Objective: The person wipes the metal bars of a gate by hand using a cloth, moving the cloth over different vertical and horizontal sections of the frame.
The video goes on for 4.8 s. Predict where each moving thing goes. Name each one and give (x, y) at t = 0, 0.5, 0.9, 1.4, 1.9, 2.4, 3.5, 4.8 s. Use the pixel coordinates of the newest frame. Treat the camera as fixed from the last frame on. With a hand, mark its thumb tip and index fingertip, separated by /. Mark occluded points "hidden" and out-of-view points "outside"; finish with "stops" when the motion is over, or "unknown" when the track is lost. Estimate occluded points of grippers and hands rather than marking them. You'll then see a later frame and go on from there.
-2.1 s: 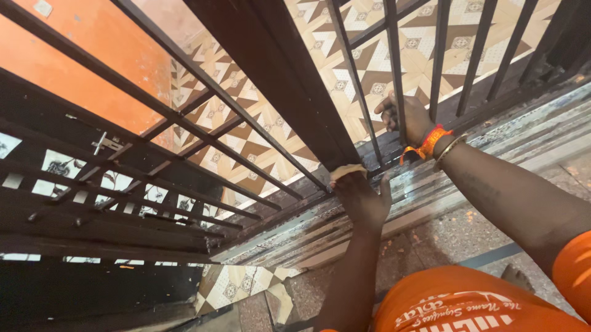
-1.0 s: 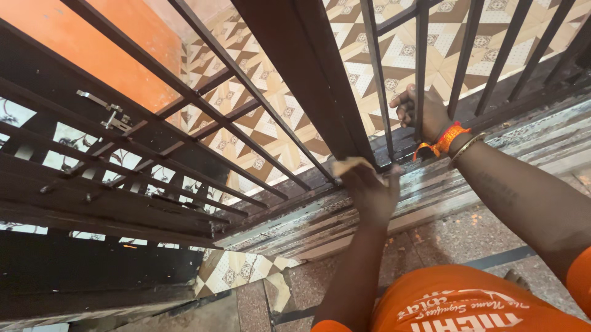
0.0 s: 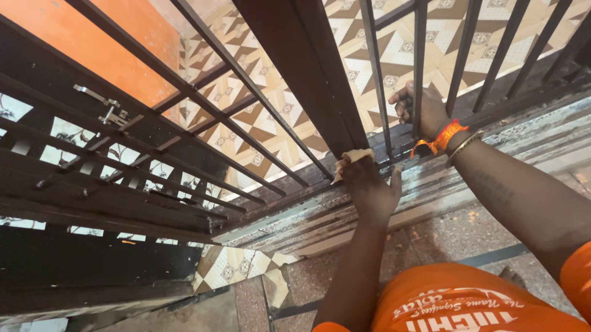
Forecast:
beige wiping cloth: (353, 160) (348, 164) (330, 145) (356, 137) (361, 158) (334, 134) (346, 144) (326, 132)
left hand: (397, 168)/(360, 150) (396, 167)/(356, 156) (376, 141)/(328, 144) (402, 157)/(371, 136) (391, 152)/(331, 152) (390, 143)/(346, 130) (398, 154)/(361, 141) (376, 132)/(323, 130)
right hand: (411, 80)/(400, 94) (409, 79)/(394, 98) (410, 79)/(395, 100) (412, 80)/(398, 100) (413, 79)/(398, 99) (411, 80)/(397, 100) (411, 79)/(397, 101) (395, 119)/(399, 127)

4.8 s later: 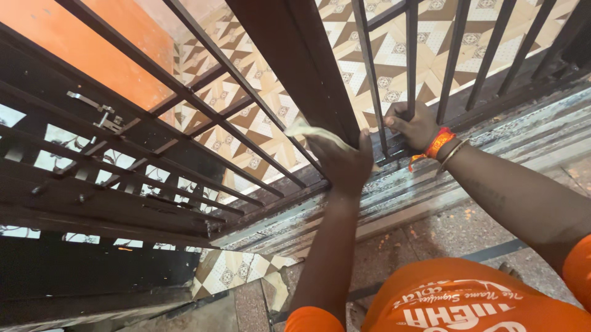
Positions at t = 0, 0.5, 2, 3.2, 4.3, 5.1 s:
beige wiping cloth: (319, 135) (350, 116) (356, 153) (348, 150) (341, 131) (338, 157)
left hand: (367, 133)/(315, 133) (388, 141)/(361, 119) (404, 162)/(367, 150) (393, 160)/(360, 145) (390, 145)/(351, 130) (391, 158)/(347, 147)

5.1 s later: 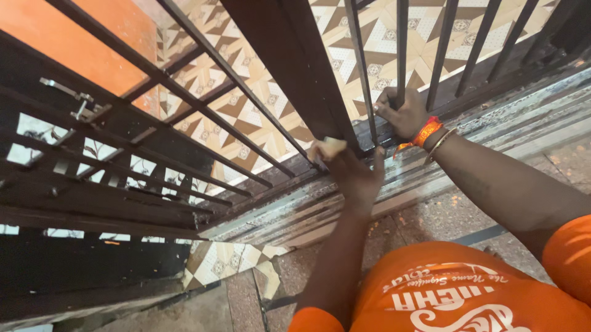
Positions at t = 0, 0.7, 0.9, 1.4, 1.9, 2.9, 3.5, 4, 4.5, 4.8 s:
beige wiping cloth: (328, 148) (341, 146) (310, 138) (337, 130) (311, 141) (338, 130) (330, 138) (331, 146) (345, 155) (346, 156)
left hand: (381, 148)/(336, 138) (376, 157)/(354, 142) (360, 138)/(323, 130) (374, 145)/(347, 129) (360, 140)/(326, 132) (382, 143)/(355, 124) (375, 147)/(344, 130) (366, 156)/(343, 139) (384, 170)/(358, 147) (385, 171)/(358, 147)
right hand: (375, 106)/(381, 110) (373, 108)/(380, 110) (373, 107)/(379, 109) (371, 109)/(379, 112) (372, 109)/(379, 110) (368, 121)/(382, 112) stops

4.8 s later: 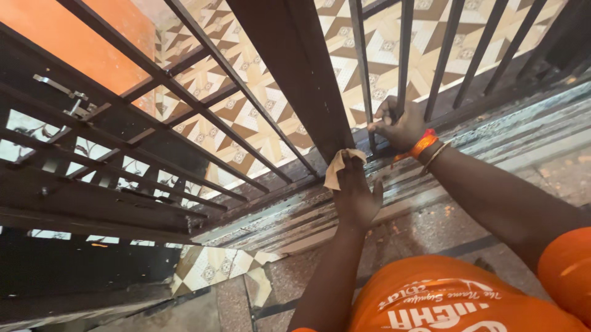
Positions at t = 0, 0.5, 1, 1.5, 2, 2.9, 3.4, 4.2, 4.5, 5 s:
beige wiping cloth: (342, 163) (342, 159) (341, 160) (343, 160) (342, 162) (337, 161) (327, 164) (326, 148) stops
left hand: (379, 181)/(354, 156) (378, 177)/(358, 154) (380, 177)/(356, 153) (379, 178)/(357, 153) (379, 181)/(355, 155) (376, 179)/(347, 153) (370, 179)/(340, 154) (370, 160)/(332, 139) (368, 161)/(335, 136) (366, 164)/(333, 138)
right hand: (368, 128)/(382, 119) (372, 124)/(385, 116) (368, 125)/(383, 116) (369, 125)/(384, 116) (369, 128)/(383, 117) (367, 124)/(381, 114) (375, 127)/(379, 127) (389, 108)/(379, 113) (391, 110)/(376, 115) (385, 110)/(375, 115)

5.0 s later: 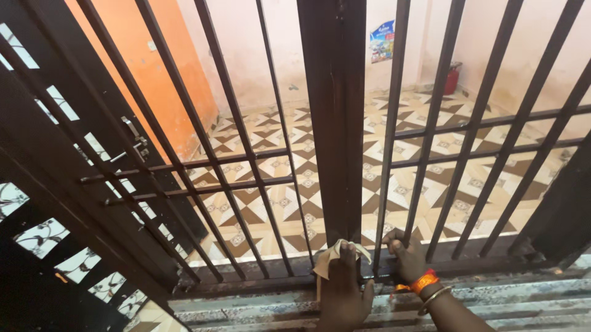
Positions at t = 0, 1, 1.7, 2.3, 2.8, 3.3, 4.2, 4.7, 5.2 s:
beige wiping cloth: (337, 255) (336, 256) (336, 253) (337, 256) (336, 256) (339, 264) (337, 260) (335, 259) (338, 270)
left hand: (371, 283)/(348, 248) (367, 288)/(347, 250) (369, 284)/(349, 245) (369, 285)/(349, 247) (369, 284)/(348, 247) (371, 290)/(351, 255) (367, 285)/(347, 250) (367, 282)/(347, 249) (368, 297)/(352, 260)
right hand: (397, 241)/(387, 242) (393, 240)/(385, 244) (397, 236)/(386, 241) (427, 228)/(398, 234) (421, 226)/(392, 235) (419, 232)/(395, 241) (417, 234)/(393, 239) stops

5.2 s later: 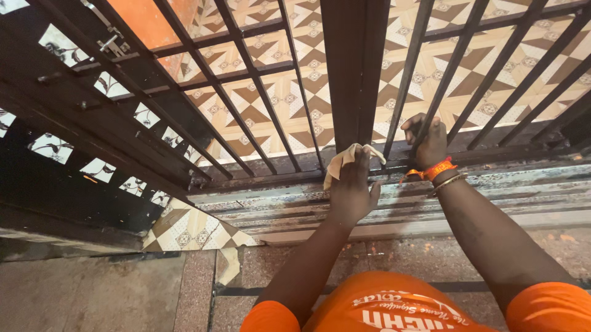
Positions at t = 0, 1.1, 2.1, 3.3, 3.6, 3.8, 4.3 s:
beige wiping cloth: (349, 158) (356, 139) (343, 107) (351, 86) (350, 121) (347, 88) (337, 110)
left hand: (379, 183)/(365, 147) (387, 164)/(371, 125) (383, 136)/(360, 91) (393, 121)/(367, 78) (385, 153)/(367, 110) (388, 129)/(361, 85) (375, 140)/(332, 108)
right hand: (443, 118)/(413, 124) (443, 115)/(409, 125) (412, 119)/(391, 134) (414, 119)/(399, 130) (418, 118)/(399, 131) (426, 114)/(401, 129) (425, 116)/(402, 128)

